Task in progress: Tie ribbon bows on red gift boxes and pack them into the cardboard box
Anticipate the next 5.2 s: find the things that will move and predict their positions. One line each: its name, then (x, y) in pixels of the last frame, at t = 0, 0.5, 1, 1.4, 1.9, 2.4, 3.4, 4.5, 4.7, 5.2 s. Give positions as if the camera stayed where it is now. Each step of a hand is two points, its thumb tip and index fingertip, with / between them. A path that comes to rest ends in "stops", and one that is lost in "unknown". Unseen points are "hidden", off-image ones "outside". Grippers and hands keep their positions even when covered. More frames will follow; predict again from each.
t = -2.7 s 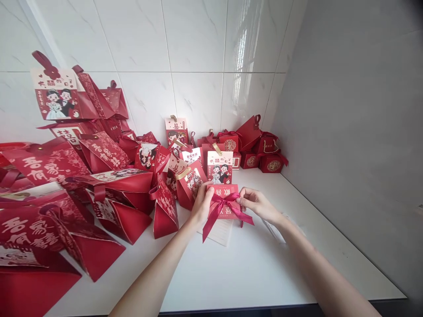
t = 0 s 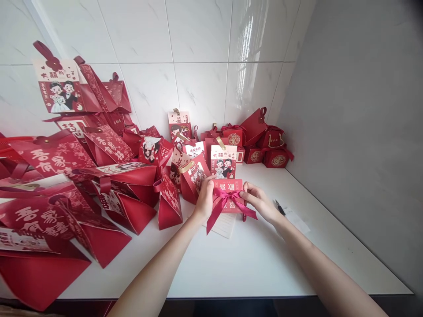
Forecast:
left hand: (210, 180)/(216, 177) (210, 180)/(211, 175) (222, 190)/(220, 191) (220, 191)/(218, 194) (219, 189)/(219, 194) (222, 188)/(220, 195) (217, 186)/(215, 194) (221, 190)/(219, 196) (220, 190)/(219, 196) (217, 187)/(214, 186)

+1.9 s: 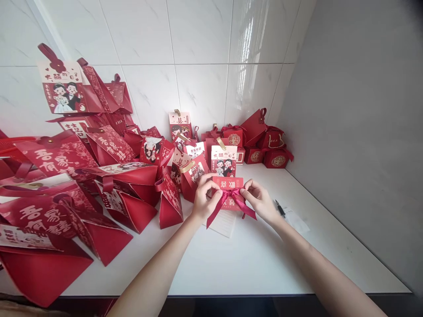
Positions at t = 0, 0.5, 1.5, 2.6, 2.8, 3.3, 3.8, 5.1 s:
left hand: (220, 190)/(220, 195) (223, 189)/(221, 196) (218, 187)/(216, 195) (222, 191)/(220, 197) (221, 191)/(220, 197) (218, 188)/(215, 187) (218, 187)/(215, 194) (217, 186)/(216, 193)

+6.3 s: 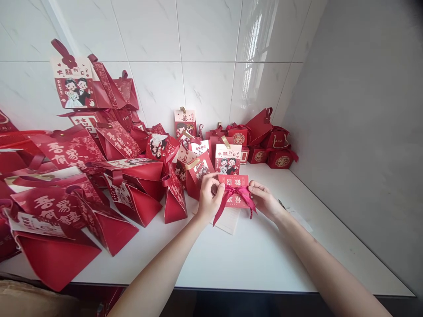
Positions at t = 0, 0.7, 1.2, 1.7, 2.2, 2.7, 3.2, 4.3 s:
left hand: (221, 185)/(220, 191) (221, 186)/(219, 191) (220, 185)/(220, 191) (219, 184)/(220, 190) (223, 187)/(219, 193) (221, 185)/(218, 191) (219, 185)/(217, 182) (227, 195)/(221, 174)
right hand: (248, 189)/(254, 195) (248, 189)/(254, 195) (246, 189)/(254, 197) (247, 189)/(254, 196) (249, 188)/(255, 197) (248, 189)/(253, 196) (244, 201)/(251, 195) (251, 190)/(251, 195)

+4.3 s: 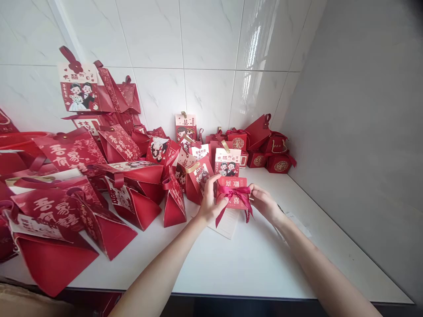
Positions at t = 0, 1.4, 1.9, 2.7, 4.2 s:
left hand: (227, 199)/(221, 177) (230, 197)/(224, 179) (224, 192)/(222, 180) (225, 195)/(221, 194) (220, 189)/(221, 192)
right hand: (250, 193)/(251, 199) (243, 193)/(251, 200) (247, 190)/(252, 201) (246, 191)/(252, 201) (237, 210)/(246, 178)

